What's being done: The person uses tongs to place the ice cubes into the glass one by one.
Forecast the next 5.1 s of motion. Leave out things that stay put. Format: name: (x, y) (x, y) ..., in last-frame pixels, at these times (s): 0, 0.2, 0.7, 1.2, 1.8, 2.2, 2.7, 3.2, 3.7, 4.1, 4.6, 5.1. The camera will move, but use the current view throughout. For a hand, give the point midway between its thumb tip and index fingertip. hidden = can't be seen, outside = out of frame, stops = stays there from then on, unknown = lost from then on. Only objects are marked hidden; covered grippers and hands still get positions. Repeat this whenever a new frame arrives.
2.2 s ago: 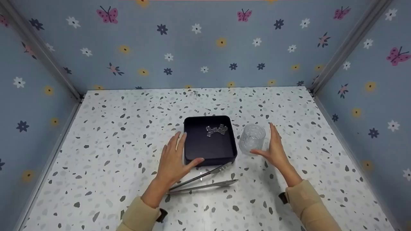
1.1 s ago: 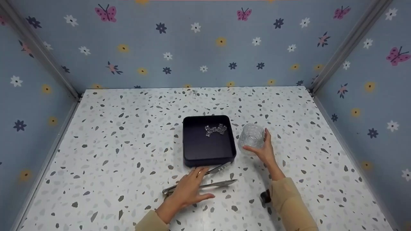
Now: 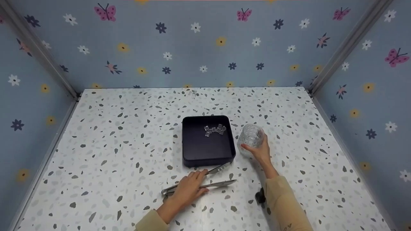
metal tongs: (200, 182) (200, 181) (200, 181) (199, 181) (195, 170) (192, 162) (187, 153) (188, 147) (189, 144) stops
left hand: (203, 176) (203, 176) (204, 176) (204, 175) (198, 164) (195, 155) (191, 144) (190, 141) stops

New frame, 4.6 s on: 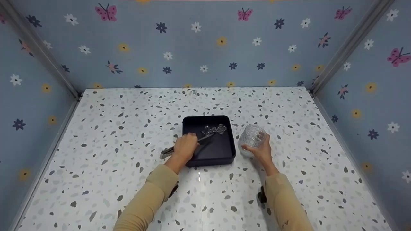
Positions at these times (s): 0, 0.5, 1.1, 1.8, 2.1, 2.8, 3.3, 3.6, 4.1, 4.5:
metal tongs: (189, 143) (189, 143) (189, 144) (188, 144) (189, 143) (201, 142) (211, 140) (218, 140) (225, 140) (227, 140)
clear ice cube: (208, 134) (208, 134) (209, 134) (209, 132) (210, 130) (226, 125) (237, 123) (245, 124) (251, 126) (254, 126)
left hand: (192, 138) (192, 138) (191, 139) (190, 139) (192, 138) (204, 136) (214, 135) (222, 135) (228, 135) (230, 136)

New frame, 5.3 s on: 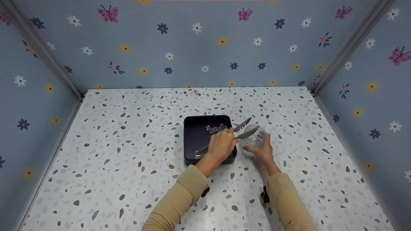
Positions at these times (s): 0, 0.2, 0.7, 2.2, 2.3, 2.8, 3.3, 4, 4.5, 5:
metal tongs: (226, 139) (223, 138) (214, 137) (191, 137) stops
clear textured glass: (252, 140) (253, 140) (253, 140) (250, 147) (250, 147) (249, 150) stops
left hand: (230, 133) (228, 131) (219, 130) (194, 129) stops
right hand: (248, 136) (248, 137) (248, 137) (246, 145) (245, 146) (245, 149) stops

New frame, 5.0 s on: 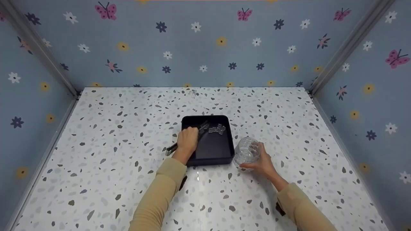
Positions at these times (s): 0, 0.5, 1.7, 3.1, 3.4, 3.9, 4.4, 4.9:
metal tongs: (189, 138) (188, 138) (191, 136) (214, 148) (217, 150) (218, 149) (213, 148) (202, 145)
clear ice cube: (206, 126) (206, 125) (214, 119) (244, 130) (247, 133) hidden hidden hidden
left hand: (189, 131) (189, 132) (196, 130) (221, 141) (223, 144) (224, 141) (220, 139) (209, 136)

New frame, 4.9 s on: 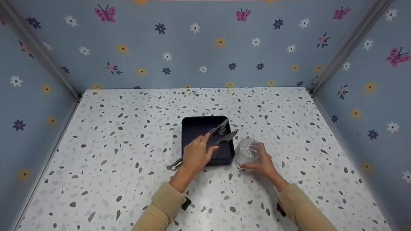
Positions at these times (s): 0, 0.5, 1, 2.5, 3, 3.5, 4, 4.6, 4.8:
metal tongs: (202, 146) (195, 145) (192, 143) stops
left hand: (209, 136) (201, 136) (196, 135) stops

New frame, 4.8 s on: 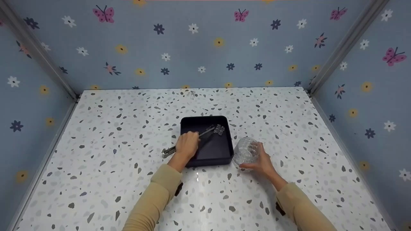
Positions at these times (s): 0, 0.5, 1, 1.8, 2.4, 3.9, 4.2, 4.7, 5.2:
metal tongs: (189, 141) (190, 140) (195, 140) (205, 146) (215, 149) (213, 147) (210, 145) (204, 143) (199, 142)
clear ice cube: (211, 129) (214, 125) (222, 124) (234, 128) (245, 134) hidden hidden hidden hidden
left hand: (193, 135) (195, 133) (200, 133) (212, 137) (222, 142) (219, 138) (216, 137) (209, 135) (203, 134)

